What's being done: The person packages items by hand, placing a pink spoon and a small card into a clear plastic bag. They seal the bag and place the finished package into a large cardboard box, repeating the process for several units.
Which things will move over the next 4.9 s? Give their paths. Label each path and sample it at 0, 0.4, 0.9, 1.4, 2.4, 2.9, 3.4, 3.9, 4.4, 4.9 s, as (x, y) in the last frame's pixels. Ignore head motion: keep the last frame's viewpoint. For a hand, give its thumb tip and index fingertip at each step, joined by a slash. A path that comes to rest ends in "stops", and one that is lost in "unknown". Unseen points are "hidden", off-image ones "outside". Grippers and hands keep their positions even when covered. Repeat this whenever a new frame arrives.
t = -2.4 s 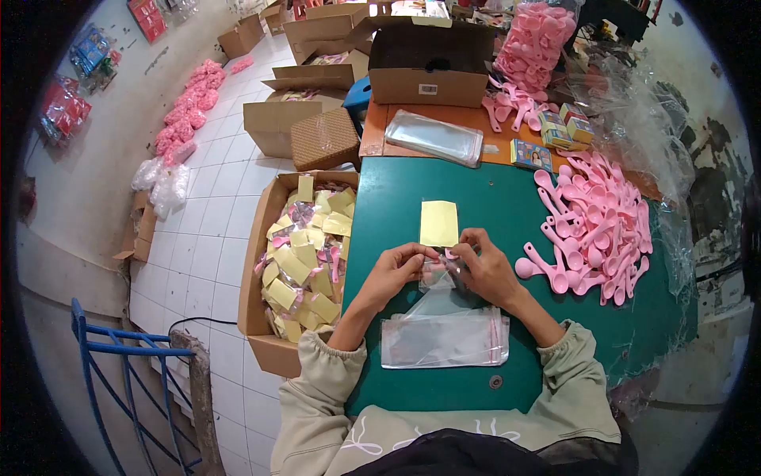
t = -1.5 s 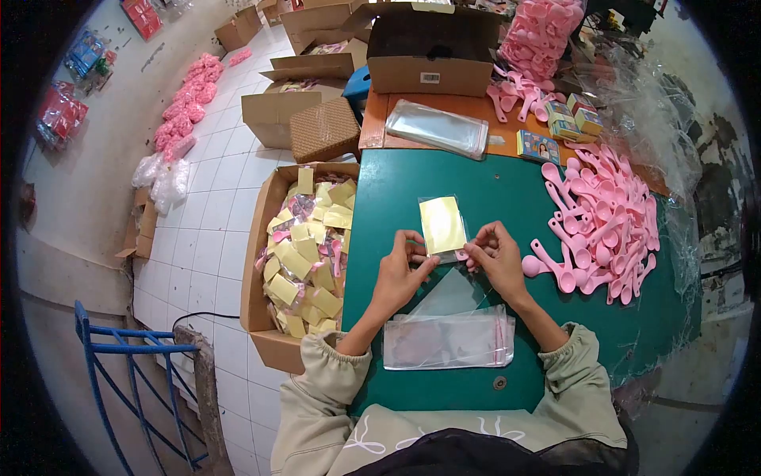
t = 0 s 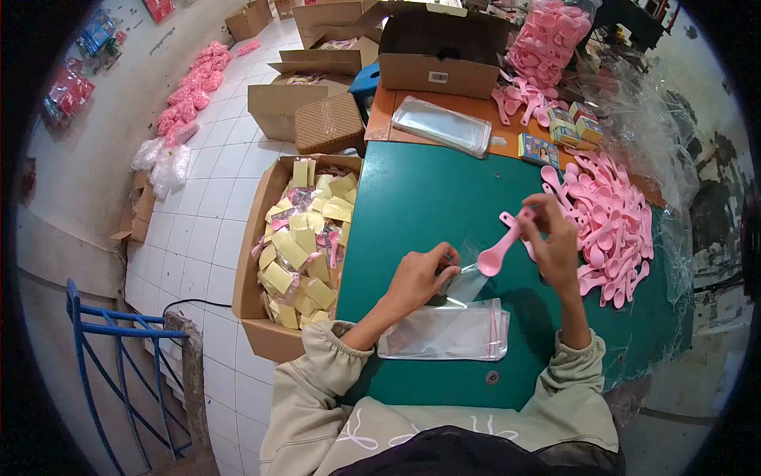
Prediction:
clear plastic bag: (461, 281) (448, 262) (453, 266) (447, 252) (436, 254) (435, 254) (448, 256) (463, 279) (467, 241) (440, 221)
pink plastic spoon: (504, 244) (492, 248) (481, 250) (438, 270) (426, 269) (424, 277) (432, 278) (458, 287) (459, 251) (456, 235)
picture card with yellow back: hidden hidden hidden hidden (488, 214) (491, 241) (495, 245) (477, 271) (467, 232) (439, 207)
left hand: (457, 269)/(453, 258) (440, 251)/(436, 245) (454, 257)/(455, 242) (449, 231)/(463, 239) (435, 232)/(449, 239) (438, 239)/(452, 249) (445, 243)/(451, 250) (468, 259)/(459, 216) (430, 243)/(428, 205) (425, 245)/(418, 224)
right hand: (522, 215)/(528, 206) (507, 220)/(515, 212) (503, 227)/(515, 218) (510, 253)/(477, 242) (518, 204)/(515, 194) (517, 228)/(515, 214) (519, 233)/(519, 221) (472, 271)/(487, 259) (497, 239)/(508, 237) (453, 252)/(451, 230)

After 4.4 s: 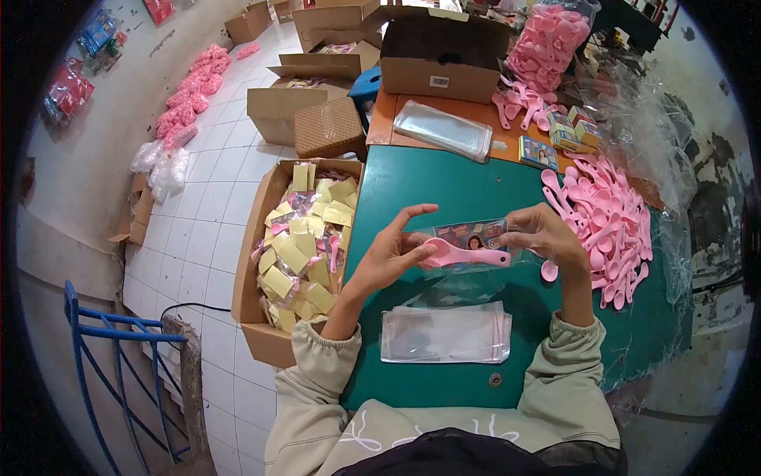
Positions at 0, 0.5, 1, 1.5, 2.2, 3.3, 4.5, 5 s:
clear plastic bag: (471, 244) (443, 224) (445, 223) (446, 232) (449, 220) (446, 222) hidden hidden
pink plastic spoon: (464, 255) (460, 238) (461, 239) (459, 252) (465, 239) (464, 247) hidden hidden
picture card with yellow back: (471, 236) (442, 211) (443, 212) (445, 221) (447, 213) (445, 218) hidden hidden
clear plastic bag: (468, 286) (468, 286) (468, 286) (468, 286) (468, 286) (468, 286) (478, 279) (464, 268)
pink plastic spoon: (527, 242) (527, 242) (527, 242) (527, 242) (527, 242) (527, 242) (513, 226) (507, 233)
left hand: (434, 247)/(432, 209) (428, 249)/(420, 228) (431, 263)/(420, 232) (433, 265)/(430, 236) (437, 260)/(440, 249) (438, 253)/(427, 248) (466, 279)/(464, 246) (464, 262)/(460, 250)
right hand: (500, 242)/(511, 240) (456, 256)/(454, 233) (446, 282)/(448, 272) (571, 259)/(572, 251) (469, 258)/(470, 245) (470, 241)/(476, 239) (520, 232)/(510, 213) (535, 210)/(532, 203)

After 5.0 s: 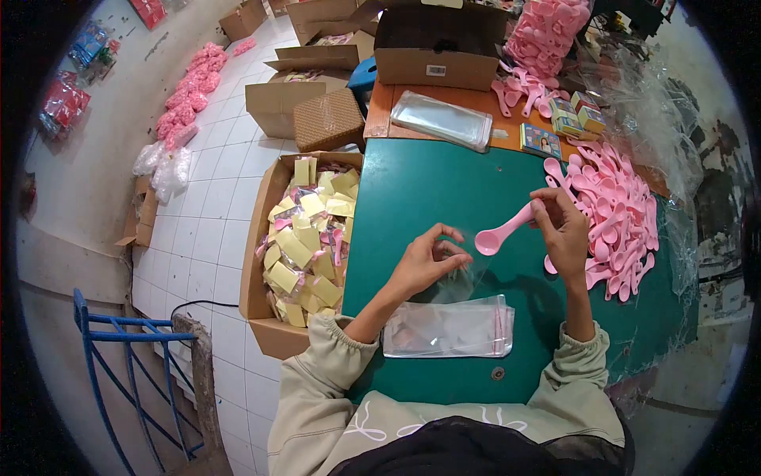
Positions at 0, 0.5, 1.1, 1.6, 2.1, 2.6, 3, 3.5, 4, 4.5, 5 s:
clear plastic bag: (459, 269) (462, 269) (448, 257) (451, 250) (439, 267) (455, 278) (456, 281) (454, 275) (457, 269) (462, 233) (468, 235)
pink plastic spoon: (507, 228) (489, 245) (433, 272) (431, 272) (422, 272) (447, 277) (448, 274) (449, 270) (453, 273) (455, 238) (464, 239)
picture card with yellow back: hidden hidden hidden hidden (491, 238) (488, 262) (482, 267) (468, 260) (462, 256) (465, 225) (468, 227)
left hand: (465, 257)/(460, 244) (471, 264)/(467, 240) (453, 223)/(470, 234) (442, 222)/(464, 229) (447, 232)/(458, 240) (468, 257)/(475, 221) (477, 249)/(486, 220) (471, 243)/(469, 231) (462, 241)/(442, 201) (433, 237)/(434, 215) (424, 226)/(426, 204)
right hand: (535, 203)/(533, 196) (512, 218)/(519, 215) (507, 256)/(464, 244) (564, 140)/(573, 140) (524, 223)/(526, 209) (498, 255)/(509, 240) (498, 255)/(506, 240) (490, 251)/(493, 243) (469, 257)/(476, 244) (490, 227)/(504, 230) (496, 225)/(498, 220)

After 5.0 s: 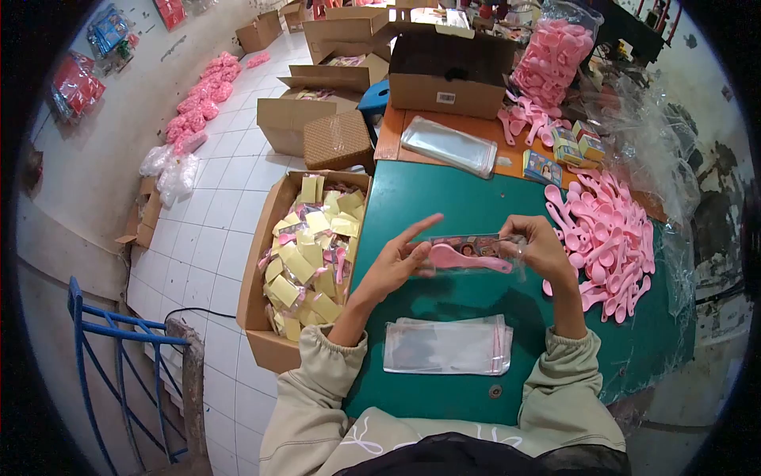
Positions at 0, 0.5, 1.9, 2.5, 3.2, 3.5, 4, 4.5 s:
clear plastic bag: (472, 253) (449, 241) (449, 252) (450, 244) (445, 241) stops
picture card with yellow back: (472, 248) (449, 228) (450, 234) (449, 231) (445, 234) stops
left hand: (430, 244)/(433, 224) (444, 258)/(435, 228) (431, 273)/(431, 245) (438, 277)/(450, 272) (461, 293)/(462, 289) (464, 296)/(461, 268) (438, 275)/(433, 267) (433, 265)/(425, 258)
right hand: (499, 246)/(500, 241) (469, 245)/(474, 219) (553, 294)/(554, 283) (469, 274)/(472, 261) (466, 275)/(469, 267) (463, 278)/(465, 268) (472, 261)/(472, 261) (467, 251)/(472, 252)

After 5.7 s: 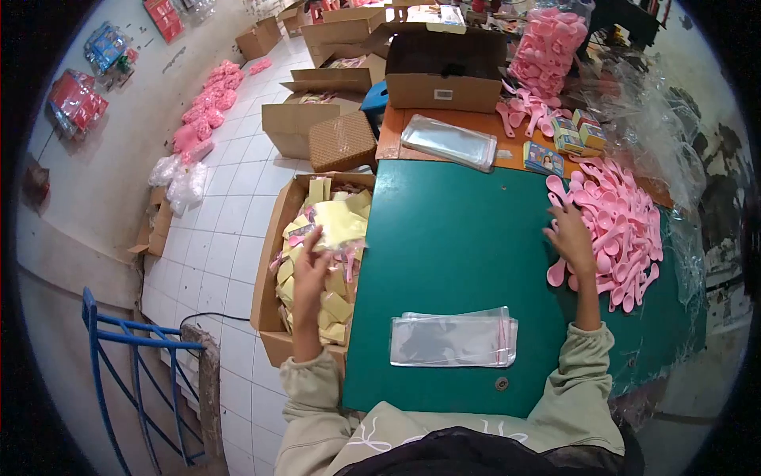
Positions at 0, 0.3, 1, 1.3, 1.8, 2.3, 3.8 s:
clear plastic bag: (452, 338) (452, 338) (462, 315) (468, 308) (454, 281) (459, 277) (469, 272)
pink plastic spoon: hidden hidden (523, 287) (511, 292) (513, 262) (503, 267) (477, 272)
left hand: (331, 253)/(319, 229) (374, 260)/(364, 240) (477, 311)/(475, 295) (475, 295)/(471, 286) (450, 265)/(454, 259) (451, 263)/(456, 254) (459, 266)/(468, 260)
right hand: (550, 230)/(553, 209) (555, 230)/(554, 214) (526, 268)/(527, 253) (517, 273)/(517, 263) (524, 242)/(529, 228) (512, 246)/(518, 230) (496, 242)/(508, 235)

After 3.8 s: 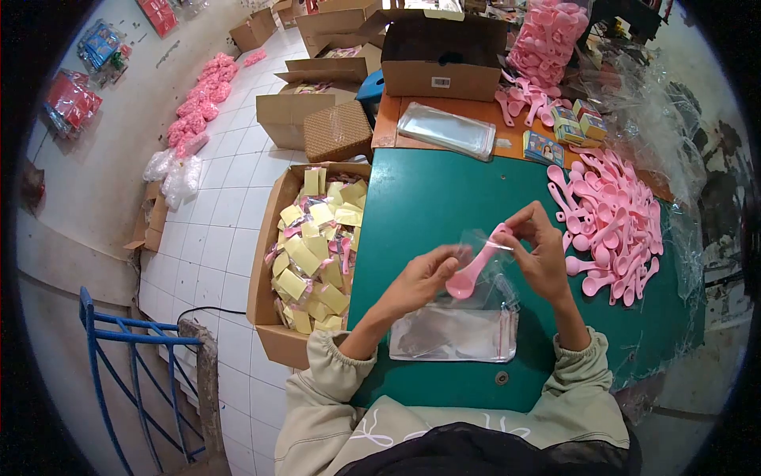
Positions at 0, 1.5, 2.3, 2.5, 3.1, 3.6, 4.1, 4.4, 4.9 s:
clear plastic bag: (468, 264) (457, 252) (464, 260) (472, 266) (477, 230) (459, 223) (443, 223) stops
pink plastic spoon: (477, 264) (445, 269) (459, 270) (468, 276) (471, 240) hidden hidden hidden hidden
picture card with yellow back: hidden (504, 225) (498, 241) (487, 255) (479, 221) (449, 199) (440, 210) stops
left hand: (459, 258)/(467, 251) (457, 235)/(467, 240) (468, 245)/(474, 242) (474, 251)/(478, 228) (440, 240)/(439, 206) (438, 235)/(437, 217) (430, 256)/(417, 222) stops
right hand: (497, 234)/(509, 226) (536, 213)/(533, 202) (522, 230)/(519, 217) (498, 260)/(493, 238) (507, 228)/(515, 224) (476, 229)/(476, 208) (452, 281)/(451, 270) (448, 281)/(449, 269) (446, 286)/(444, 277)

